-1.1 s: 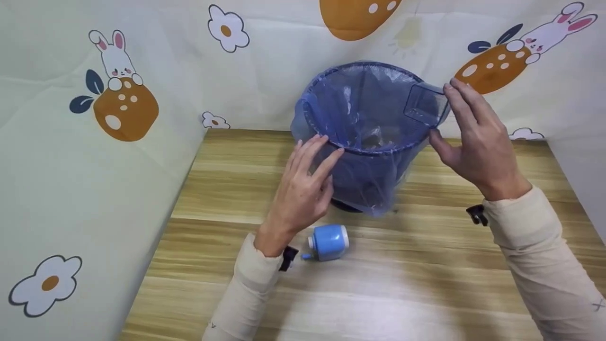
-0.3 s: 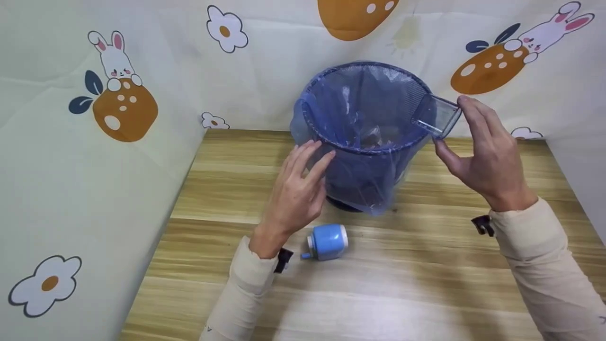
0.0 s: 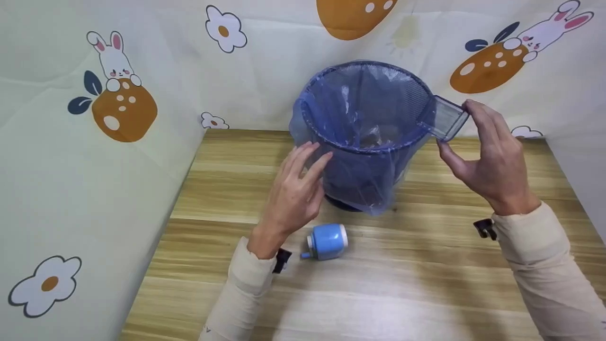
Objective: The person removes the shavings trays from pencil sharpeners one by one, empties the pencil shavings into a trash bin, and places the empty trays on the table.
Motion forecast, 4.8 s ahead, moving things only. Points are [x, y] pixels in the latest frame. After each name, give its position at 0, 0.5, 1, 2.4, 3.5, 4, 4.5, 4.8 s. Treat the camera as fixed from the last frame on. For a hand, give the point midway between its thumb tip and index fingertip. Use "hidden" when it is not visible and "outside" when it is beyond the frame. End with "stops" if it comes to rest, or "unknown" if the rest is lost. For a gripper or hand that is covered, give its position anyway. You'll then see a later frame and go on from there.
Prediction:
clear gray plastic shavings tray: [444, 118] [451, 125] [454, 134] [432, 170] [412, 199] [408, 210] [406, 220] [406, 221]
left hand: [321, 170] [320, 171] [318, 172] [310, 178] [303, 183] [301, 184] stops
right hand: [451, 128] [456, 134] [461, 143] [440, 178] [420, 207] [415, 216] [412, 225] [412, 227]

